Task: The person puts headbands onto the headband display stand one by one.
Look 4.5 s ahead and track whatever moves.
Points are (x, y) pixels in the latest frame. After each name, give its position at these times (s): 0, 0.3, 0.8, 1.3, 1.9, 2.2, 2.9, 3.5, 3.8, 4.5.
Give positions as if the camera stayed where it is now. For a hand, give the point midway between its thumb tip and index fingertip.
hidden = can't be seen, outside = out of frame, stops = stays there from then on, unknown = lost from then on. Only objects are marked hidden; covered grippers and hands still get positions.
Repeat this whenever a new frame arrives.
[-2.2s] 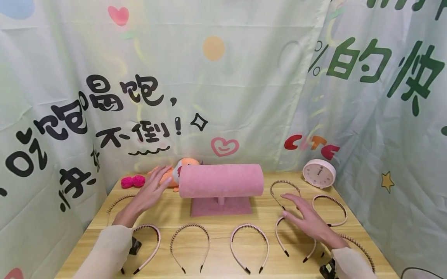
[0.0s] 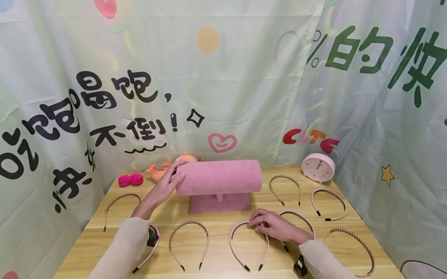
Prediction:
pink headband with black teeth: (249, 222) (252, 222) (254, 222) (259, 221) (265, 223) (269, 223) (276, 223) (280, 220) (282, 216) (290, 199)
right hand: (255, 229) (257, 228) (259, 227) (264, 228) (270, 229) (273, 229) (278, 228) (283, 222) (284, 217) (292, 198)

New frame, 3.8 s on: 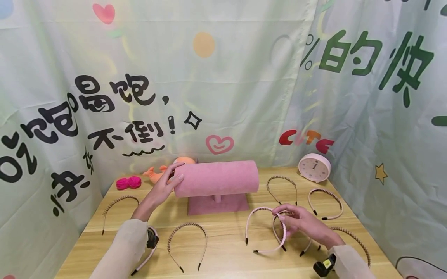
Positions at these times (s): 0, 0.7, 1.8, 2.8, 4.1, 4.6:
pink headband with black teeth: (279, 215) (287, 198) (275, 176) (259, 170) (252, 171) (242, 171)
right hand: (281, 216) (288, 198) (277, 173) (261, 165) (255, 170) (245, 171)

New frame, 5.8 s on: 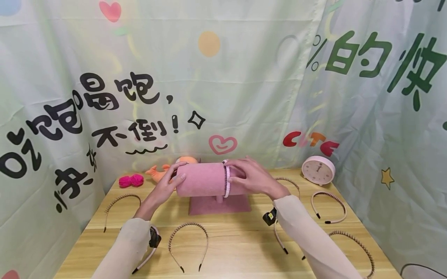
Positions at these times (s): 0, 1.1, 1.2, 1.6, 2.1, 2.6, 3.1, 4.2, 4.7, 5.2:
pink headband with black teeth: (276, 230) (276, 230) (276, 230) (276, 230) (276, 230) (276, 230) (291, 215) (295, 214) (296, 216) (297, 217)
right hand: (230, 174) (224, 171) (226, 171) (252, 167) (284, 177) (295, 199) (295, 216) stops

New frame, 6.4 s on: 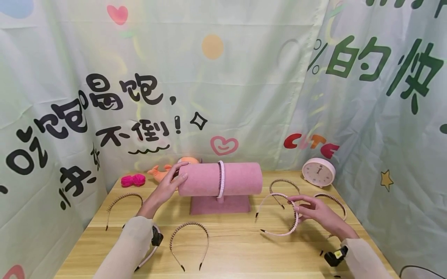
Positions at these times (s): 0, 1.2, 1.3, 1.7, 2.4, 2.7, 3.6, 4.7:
pink headband with black teeth: (295, 207) (281, 180) (280, 178) (274, 174) (263, 171) (261, 173) (260, 174) (240, 173)
right hand: (296, 205) (282, 177) (280, 175) (274, 170) (265, 166) (263, 167) (264, 171) (243, 171)

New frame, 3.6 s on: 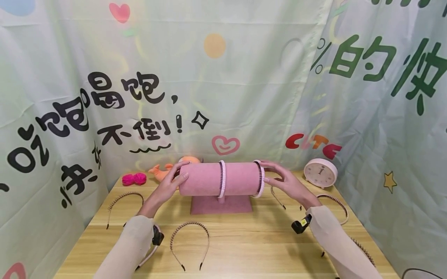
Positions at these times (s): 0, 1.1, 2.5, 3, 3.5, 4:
pink headband with black teeth: (262, 174) (242, 173) (228, 175) stops
right hand: (266, 172) (244, 172) (232, 169) (252, 167) (279, 172) (311, 186)

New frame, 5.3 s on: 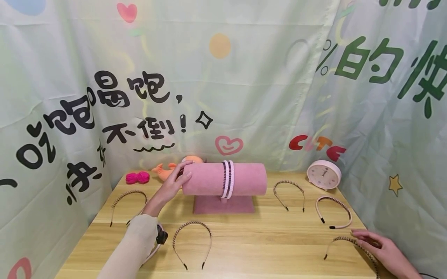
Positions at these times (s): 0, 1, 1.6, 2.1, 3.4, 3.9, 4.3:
thin brownish toothed headband: (353, 240) (354, 242) (352, 239) (349, 237) (340, 222) (331, 216) (320, 208)
right hand: (359, 238) (356, 243) (351, 239) (346, 234) (338, 216) (330, 211) (319, 202)

